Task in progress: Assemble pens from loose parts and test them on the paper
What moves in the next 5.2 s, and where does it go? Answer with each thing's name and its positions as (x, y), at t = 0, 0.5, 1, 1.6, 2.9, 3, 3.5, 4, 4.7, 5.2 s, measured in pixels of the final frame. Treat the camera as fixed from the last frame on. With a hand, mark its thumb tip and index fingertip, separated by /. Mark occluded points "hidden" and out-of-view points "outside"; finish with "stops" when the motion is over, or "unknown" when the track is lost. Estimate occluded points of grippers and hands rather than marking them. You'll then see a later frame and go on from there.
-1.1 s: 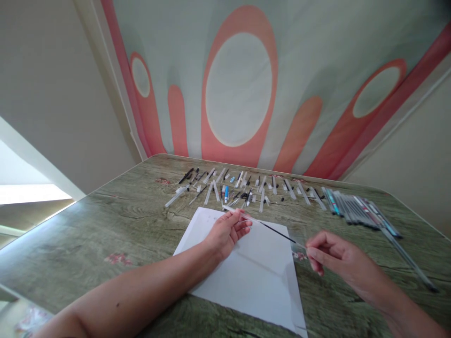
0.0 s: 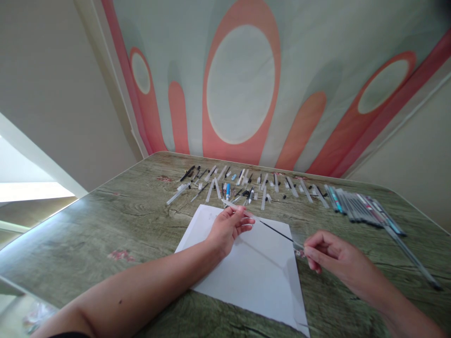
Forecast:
translucent pen barrel: (239, 209) (241, 212) (252, 223) (255, 228) (249, 222) (248, 221) (259, 224) (261, 224) (266, 229) (266, 231)
thin black ink refill: (278, 232) (273, 233) (257, 228) (257, 229) hidden hidden hidden hidden hidden hidden
small black pen end cap: (285, 197) (285, 197) (285, 197) (285, 197) (284, 196) (284, 196) (291, 237) (286, 240) stops
left hand: (244, 207)/(244, 211) (248, 212)/(247, 215) (262, 226)/(260, 228) (268, 233)/(265, 235) (260, 225)/(258, 227) (260, 224)/(258, 226) (258, 223)/(257, 222) (261, 227)/(261, 226) (265, 229)/(266, 232) (265, 229)/(270, 238)
right hand: (306, 250)/(308, 254) (300, 254)/(302, 257) (285, 258)/(285, 256) (281, 259)/(291, 264) (284, 198)/(284, 197) (284, 198)/(283, 199) (288, 242)/(286, 238) (285, 245)/(284, 242) (286, 246)/(284, 244) (288, 247)/(286, 247)

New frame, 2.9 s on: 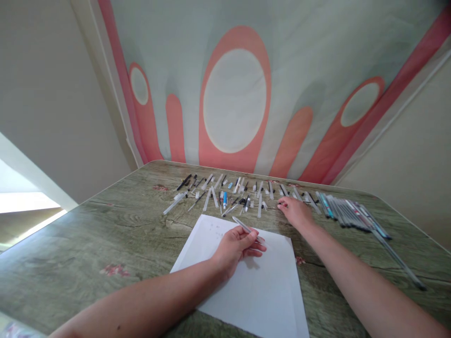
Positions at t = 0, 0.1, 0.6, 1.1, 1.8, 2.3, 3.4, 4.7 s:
translucent pen barrel: (248, 230) (248, 230) (253, 233) (253, 233) (258, 238) stops
small black pen end cap: (279, 204) (280, 204) (288, 244) (284, 247) (284, 248) (284, 247) (282, 251) (283, 251)
left hand: (258, 233)/(256, 235) (258, 232)/(256, 235) (256, 231)/(255, 230) (259, 235)/(259, 234) (263, 237)/(263, 240) (263, 237)/(268, 246) stops
right hand: (279, 205)/(279, 205) (279, 205)/(279, 206) (285, 249)/(283, 245) (282, 253)/(281, 249) (283, 254)/(282, 251) (285, 254)/(283, 254) (284, 252)/(283, 265) (282, 256)/(282, 258)

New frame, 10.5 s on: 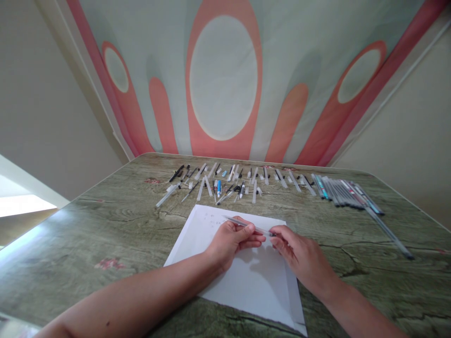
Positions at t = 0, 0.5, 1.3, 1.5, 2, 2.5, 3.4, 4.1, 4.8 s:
translucent pen barrel: (249, 226) (249, 226) (249, 226) (249, 226) (249, 226) (249, 227) (249, 227) (297, 227) (298, 228)
small black pen end cap: (272, 234) (272, 235) (271, 235) (272, 235) (271, 234) (271, 235) (270, 236) (329, 237) (322, 230)
white sheet of paper with scribbles: (237, 259) (237, 259) (237, 259) (237, 259) (237, 259) (237, 259) (237, 259) (236, 261) (254, 266)
left hand: (256, 226)/(252, 228) (256, 226)/(252, 228) (256, 226)/(253, 228) (256, 226)/(252, 228) (256, 225)/(252, 228) (257, 226)/(252, 228) (256, 227)/(253, 230) (277, 281)/(277, 271) (299, 326)/(305, 288)
right hand: (273, 241)/(273, 240) (273, 241)/(273, 241) (273, 242)/(273, 238) (274, 240)/(273, 241) (274, 241)/(273, 238) (275, 239)/(275, 249) (274, 239)/(275, 250) (291, 229)/(278, 221) (276, 225)/(275, 229)

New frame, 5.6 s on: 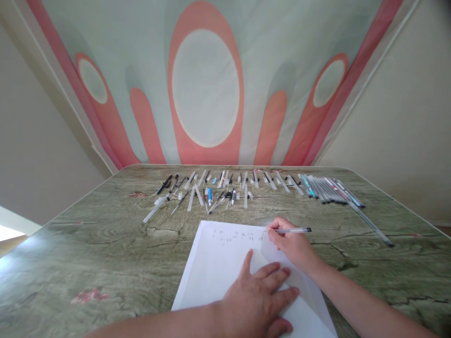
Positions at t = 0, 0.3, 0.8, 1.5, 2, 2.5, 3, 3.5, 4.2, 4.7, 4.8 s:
translucent pen barrel: (288, 230) (288, 231) (289, 231) (289, 232) (289, 232) (289, 232) (283, 240) (251, 249) (252, 252) (236, 239) (238, 242)
small black pen end cap: (309, 230) (307, 230) (308, 229) (309, 231) (309, 230) (309, 231) (297, 267) (252, 281) (249, 284) (245, 269) (247, 273)
small clear pen tip: hidden hidden hidden hidden hidden hidden hidden hidden (260, 195) (254, 236) (254, 239)
white sheet of paper with scribbles: (250, 276) (250, 276) (250, 276) (250, 276) (250, 276) (250, 276) (233, 266) stops
right hand: (269, 230)/(270, 235) (269, 230)/(270, 235) (270, 230)/(271, 235) (269, 231)/(271, 236) (270, 232)/(272, 237) (271, 232)/(273, 237) (275, 231)/(268, 223) (268, 210)/(263, 207) (258, 194)/(261, 196) (257, 236)/(256, 242) (257, 238)/(256, 245)

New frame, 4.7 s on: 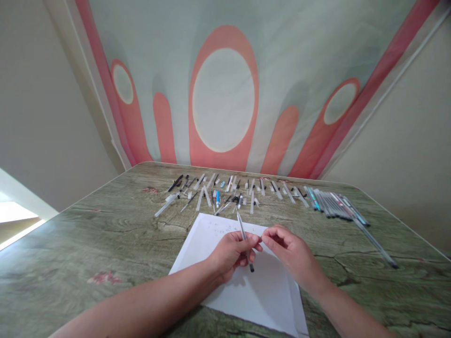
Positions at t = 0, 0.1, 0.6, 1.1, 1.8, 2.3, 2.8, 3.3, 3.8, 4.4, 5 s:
translucent pen barrel: (245, 239) (246, 242) (250, 252) (301, 228) (274, 245) stops
small black pen end cap: (252, 269) (254, 272) (255, 284) hidden hidden hidden hidden hidden hidden hidden hidden
small clear pen tip: (261, 238) (261, 241) (265, 246) (268, 251) (260, 234) (259, 234) (259, 234) (259, 234) (257, 236) stops
left hand: (259, 236)/(260, 245) (261, 239)/(262, 249) (270, 259)/(267, 267) (269, 252)/(267, 256) (258, 235)/(258, 236) (257, 234)/(258, 236) (258, 234)/(258, 235) (258, 233)/(258, 236) (257, 237)/(256, 239) (255, 234)/(257, 236) (255, 238)/(257, 237)
right hand: (265, 238)/(263, 245) (265, 241)/(263, 248) (262, 245)/(253, 240) (302, 227)/(295, 220) (276, 254)/(267, 243) (277, 253)/(267, 242) (276, 252)/(267, 243) (277, 251)/(267, 240) (277, 251)/(264, 241) stops

